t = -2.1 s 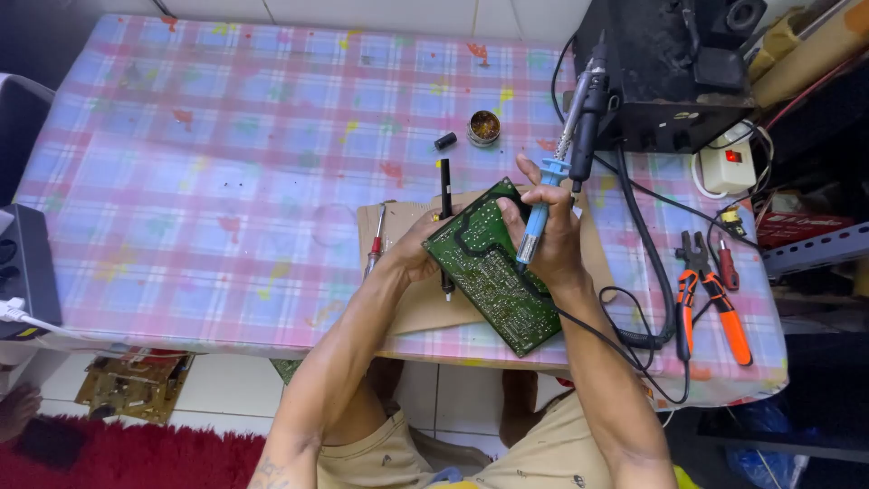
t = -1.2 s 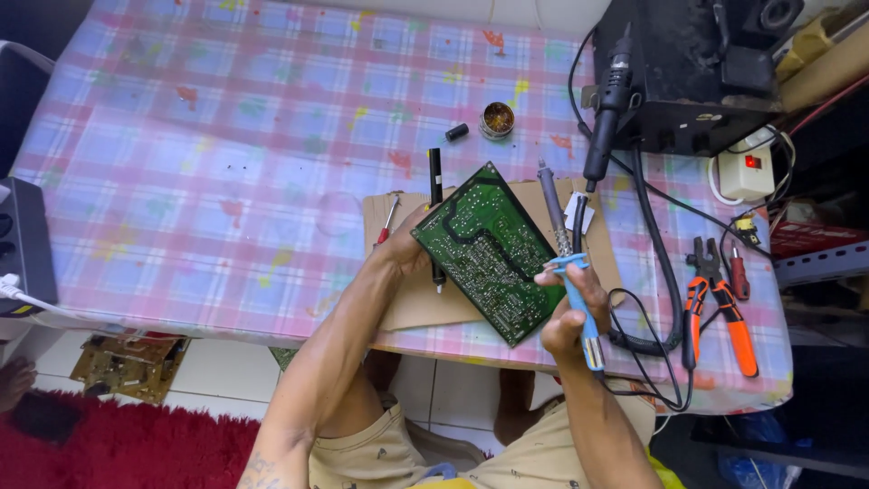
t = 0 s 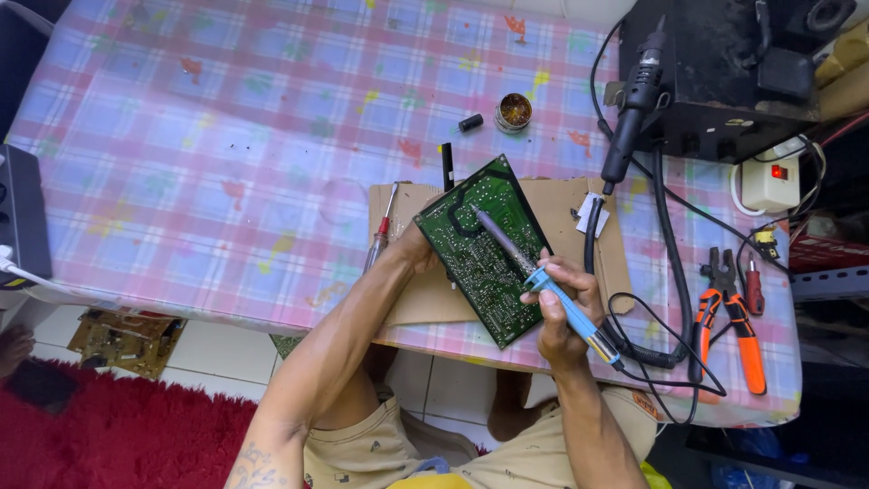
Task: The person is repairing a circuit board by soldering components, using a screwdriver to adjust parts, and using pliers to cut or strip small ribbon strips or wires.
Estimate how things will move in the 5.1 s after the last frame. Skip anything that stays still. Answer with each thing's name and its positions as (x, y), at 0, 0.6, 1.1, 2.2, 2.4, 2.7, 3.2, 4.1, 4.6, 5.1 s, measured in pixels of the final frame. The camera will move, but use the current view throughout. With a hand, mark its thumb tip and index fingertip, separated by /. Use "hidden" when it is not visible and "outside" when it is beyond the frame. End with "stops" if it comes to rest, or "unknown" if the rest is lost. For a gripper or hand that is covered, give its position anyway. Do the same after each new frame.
blue soldering iron: (540, 280) (533, 297) (523, 297) (530, 295) (530, 298) (535, 298) (535, 300) (540, 303) stops
left hand: (404, 241)/(414, 251) (397, 241)/(410, 250) (393, 241)/(406, 249) (452, 208)/(470, 220) (458, 208)/(475, 220) (451, 207)/(469, 214) (453, 208)/(467, 212) (461, 213)/(473, 218) (460, 211)/(473, 215) (461, 202)/(486, 208)
right hand: (548, 292)/(550, 272) (523, 318)/(520, 302) (513, 316)/(509, 302) (524, 317)/(520, 300) (523, 318)/(519, 301) (531, 317)/(527, 296) (532, 316)/(529, 296) (535, 320)/(528, 305) (544, 317)/(540, 299) (540, 319)/(535, 300)

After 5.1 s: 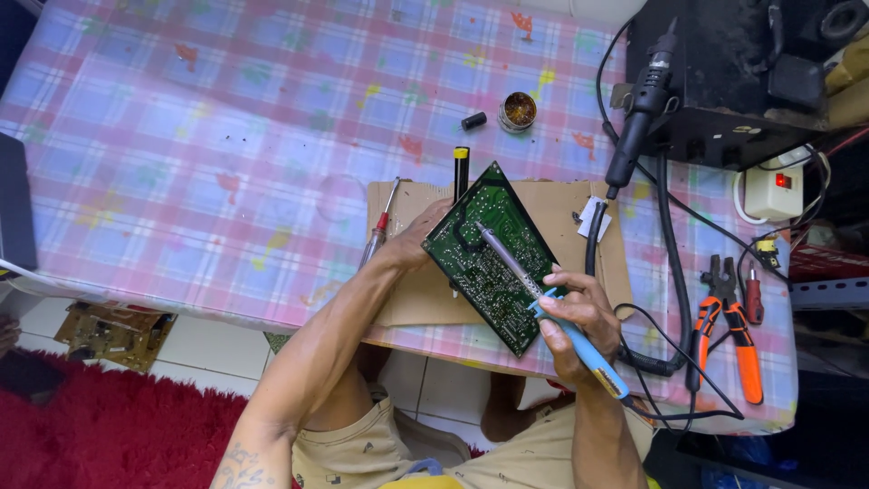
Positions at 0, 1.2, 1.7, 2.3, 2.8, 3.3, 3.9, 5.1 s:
green circuit board: (496, 258) (506, 250) (506, 252) (508, 280) (547, 257) (533, 246) (524, 277) (516, 267)
blue soldering iron: (547, 304) (544, 303) (560, 272) (558, 228) (641, 236) (655, 254) (689, 247) (684, 262)
black and yellow desoldering pump: (460, 189) (447, 213) (449, 214) (462, 230) (436, 268) (444, 208) (456, 214) (463, 206)
left hand: (466, 198)/(491, 205) (466, 198)/(470, 213) (453, 202)/(460, 215) (474, 212)/(480, 233) (473, 226)/(483, 234) (479, 221)/(477, 203) (492, 230)/(495, 217) (492, 218)/(499, 207)
right hand: (545, 321)/(540, 301) (540, 321)/(533, 302) (540, 299)/(542, 270) (543, 242)/(538, 229) (613, 244)/(621, 239) (598, 266)/(640, 268) (631, 267)/(671, 270) (602, 285)/(658, 285)

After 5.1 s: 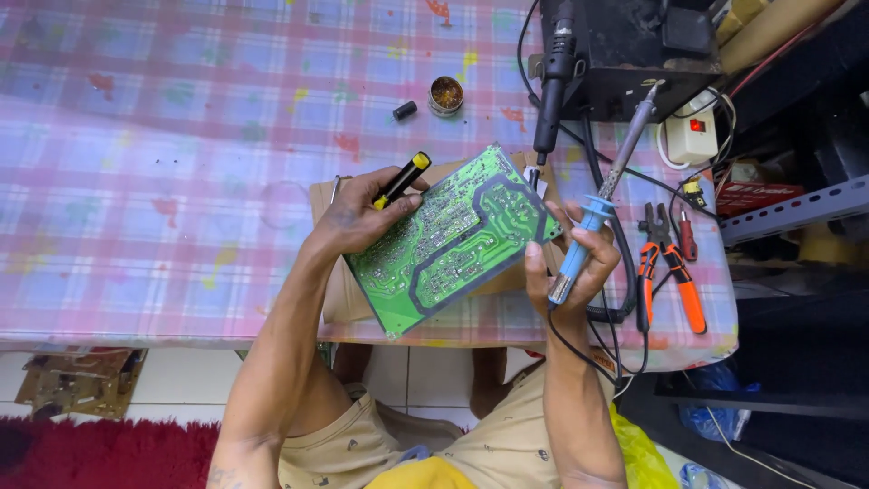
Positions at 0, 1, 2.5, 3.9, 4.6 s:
green circuit board: (452, 240) (501, 250) (479, 249) (435, 253) (426, 223)
blue soldering iron: (599, 208) (649, 222) (638, 207) (588, 218) (616, 207)
black and yellow desoldering pump: (392, 190) (433, 313) (418, 310) (411, 203) (396, 161)
left hand: (422, 197)/(428, 186) (474, 313)/(488, 310) (460, 311)/(472, 311) (421, 210)/(428, 210) (416, 183)/(416, 181)
right hand: (533, 243)/(580, 233) (577, 236)/(618, 246) (589, 245)/(636, 242) (554, 249)/(575, 248) (651, 232)/(640, 208)

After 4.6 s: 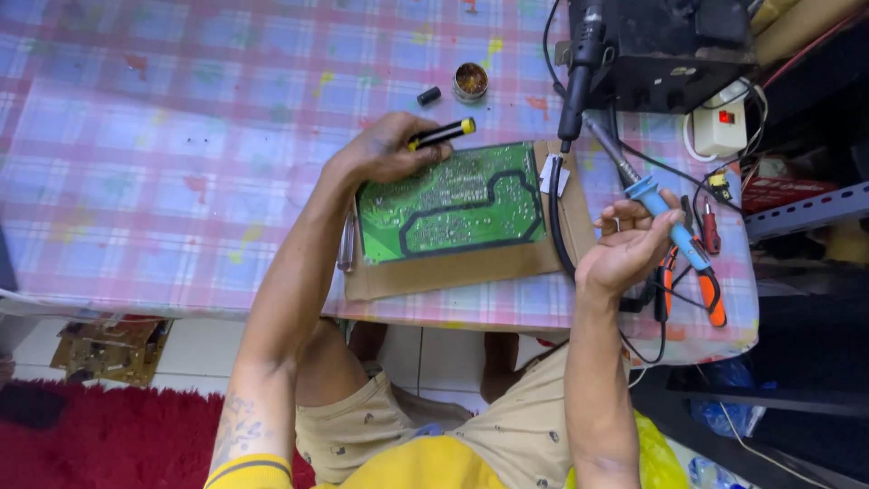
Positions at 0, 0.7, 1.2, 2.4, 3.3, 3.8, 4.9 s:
green circuit board: (451, 202) (467, 181) (452, 225) (450, 231) (454, 224) stops
blue soldering iron: (644, 190) (664, 191) (647, 190) (669, 165) outside (767, 6) (767, 6)
black and yellow desoldering pump: (424, 140) (440, 113) (434, 166) (448, 176) (438, 153) (434, 168) (422, 176)
small copper coil component: hidden hidden hidden hidden hidden (470, 161) (498, 214)
left hand: (442, 163)/(442, 161) (465, 133)/(468, 137) (459, 184)/(452, 189) (469, 190)/(445, 199) (456, 158)/(453, 155) (472, 176)/(474, 147) (418, 186)/(409, 141)
right hand: (678, 216)/(667, 193) (682, 222)/(673, 195) (669, 219)/(665, 193) (685, 193)/(679, 169) outside (652, 66)/(679, 48) (492, 226)/(512, 190)

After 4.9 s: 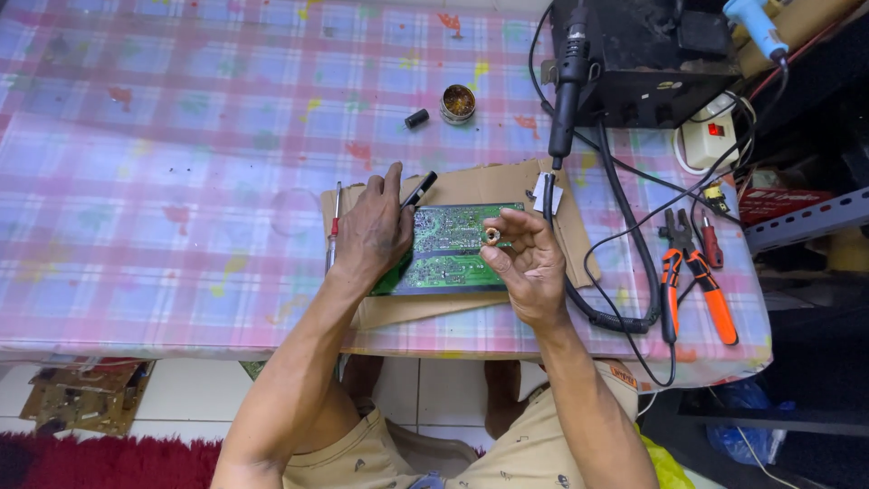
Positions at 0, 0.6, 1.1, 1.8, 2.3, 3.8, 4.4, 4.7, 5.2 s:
orange-handled pliers: (688, 265) (688, 265) (688, 265) (714, 247) (675, 251) (478, 240) (476, 244) (469, 247) (467, 248)
small copper coil component: (492, 236) (485, 240) (471, 240) (494, 249) (465, 228) (445, 208) (440, 205) stops
left hand: (407, 210)/(396, 164) (473, 230)/(478, 216) (477, 242)/(474, 236) (495, 255)/(494, 246) (465, 231)/(470, 225) (446, 215)/(446, 199) (439, 211)/(441, 202) stops
right hand: (485, 249)/(505, 210) (477, 253)/(503, 214) (565, 235)/(574, 220) (704, 259)/(716, 254) (654, 262)/(651, 274) (471, 294)/(459, 252) (469, 312)/(457, 256) (468, 317)/(454, 255) (477, 322)/(452, 256)

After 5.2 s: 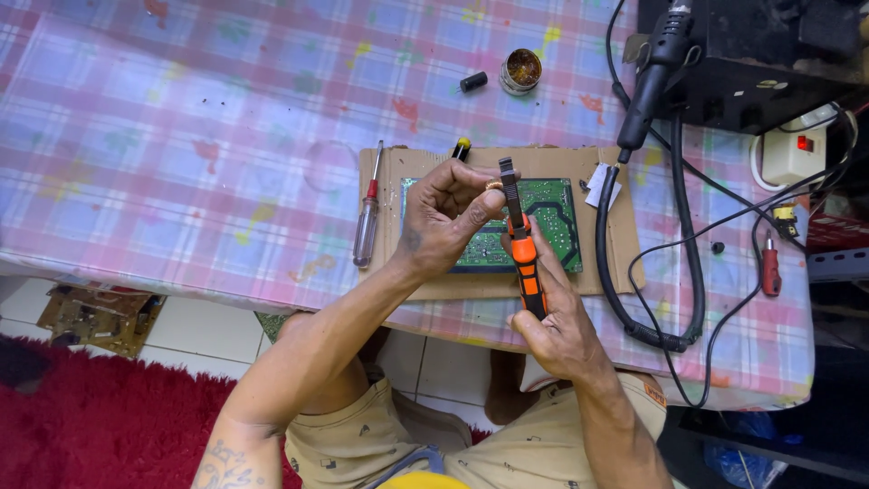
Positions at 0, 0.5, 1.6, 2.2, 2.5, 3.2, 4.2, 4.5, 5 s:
orange-handled pliers: (520, 240) (513, 244) (527, 243) (528, 245) (530, 252) (529, 255) (519, 251) (519, 252) (547, 254)
left hand: (498, 197)/(496, 182) (486, 202)/(496, 211) (476, 179)/(494, 215) (505, 200)/(503, 180) (509, 206)/(500, 180) (508, 211)/(503, 187) (503, 200)/(503, 209) (500, 200)/(502, 212) (481, 178)/(482, 222)
right hand: (515, 319)/(499, 245) (509, 304)/(496, 248) (501, 309)/(491, 277) (515, 322)/(500, 267) (513, 330)/(498, 264) (522, 324)/(508, 260) (509, 316)/(492, 291) (510, 317)/(493, 297) (546, 320)/(528, 259)

